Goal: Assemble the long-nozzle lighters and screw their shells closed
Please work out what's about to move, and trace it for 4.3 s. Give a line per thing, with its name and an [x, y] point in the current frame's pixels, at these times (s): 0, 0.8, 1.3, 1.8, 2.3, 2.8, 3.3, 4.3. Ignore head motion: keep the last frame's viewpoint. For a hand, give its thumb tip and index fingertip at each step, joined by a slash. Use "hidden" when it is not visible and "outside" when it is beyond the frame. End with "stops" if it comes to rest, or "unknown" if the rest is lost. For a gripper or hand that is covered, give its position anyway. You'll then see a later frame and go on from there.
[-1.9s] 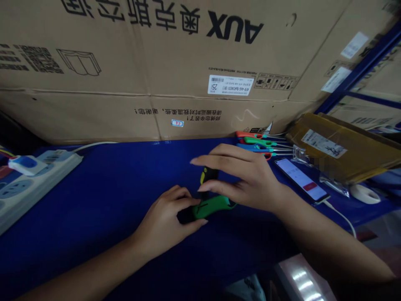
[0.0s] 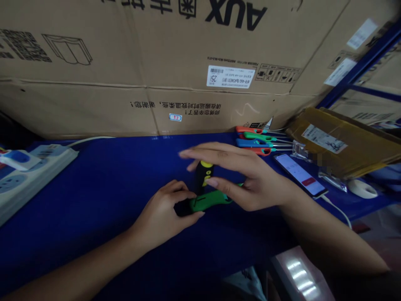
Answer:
green long-nozzle lighter: [215, 199] [215, 198] [217, 196] [207, 199] [189, 175] [192, 182] stops
black and yellow screwdriver: [203, 176] [198, 181] [240, 129] [216, 162] [209, 163] stops
red long-nozzle lighter: [263, 151] [263, 151] [263, 151] [263, 151] [263, 151] [263, 151] [263, 151] [254, 152]
left hand: [200, 209]/[200, 199] [200, 209]/[200, 199] [192, 208]/[193, 199] [197, 208]/[194, 196] [173, 178]/[173, 184] [182, 182]/[178, 196] [181, 181]/[175, 203] [179, 190]/[186, 177]
right hand: [205, 187]/[182, 163] [203, 188]/[180, 168] [250, 133]/[256, 108] [217, 162]/[214, 159] [233, 168]/[228, 166] [212, 184]/[207, 185] [212, 186]/[207, 189] [252, 154]/[246, 151]

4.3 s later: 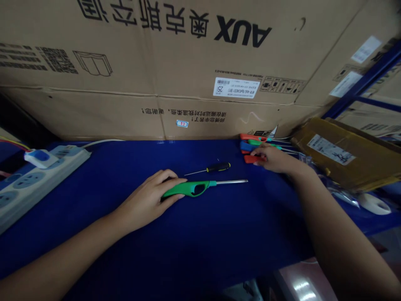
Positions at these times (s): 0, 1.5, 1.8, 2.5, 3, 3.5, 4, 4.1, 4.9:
green long-nozzle lighter: [194, 188] [187, 171] stops
black and yellow screwdriver: [212, 168] [212, 168] [212, 168] [212, 168] [212, 168] [214, 169] [238, 151] [240, 155] [250, 145]
red long-nozzle lighter: [258, 160] [215, 198] [209, 199] [182, 208] [204, 201] [204, 201] [198, 187] [197, 185] [194, 181]
blue long-nozzle lighter: [251, 147] [256, 160] [255, 161] [209, 197] [211, 184] [219, 200] [220, 199] [220, 199] [224, 203]
left hand: [183, 194]/[190, 182] [193, 207]/[196, 193] [188, 207]/[189, 200] [199, 207]/[205, 186] [194, 196]/[192, 178] [197, 211]/[196, 197] [184, 195]/[194, 185] [183, 191]/[192, 181] [197, 216]/[209, 201]
right hand: [256, 162]/[250, 159] [248, 161]/[238, 160] [257, 163]/[245, 160] [206, 209]/[187, 194] [217, 183]/[206, 171] [215, 173]/[212, 169] [234, 151]/[232, 149] [238, 153]/[235, 153] [245, 143]/[249, 136]

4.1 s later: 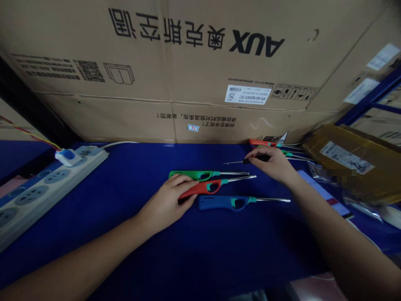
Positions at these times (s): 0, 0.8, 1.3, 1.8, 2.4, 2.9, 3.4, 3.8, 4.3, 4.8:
black and yellow screwdriver: [251, 160] [263, 150] [257, 159] [237, 184] [232, 189] [230, 192] [230, 188] [236, 185] [237, 185] [234, 194]
left hand: [195, 193]/[203, 184] [209, 219]/[221, 205] [210, 212]/[209, 198] [210, 217]/[212, 201] [211, 217]/[212, 201] [211, 216]/[213, 200] [210, 216]/[212, 203] [207, 209]/[211, 202] [207, 205]/[209, 205] [211, 210]/[210, 209]
right hand: [249, 157]/[246, 158] [258, 148]/[262, 142] [257, 145]/[260, 148] [241, 176]/[244, 176] [238, 184]/[241, 182] [234, 189]/[236, 188] [234, 183]/[236, 180] [241, 176]/[244, 177] [240, 176]/[244, 177] [234, 191]/[238, 189]

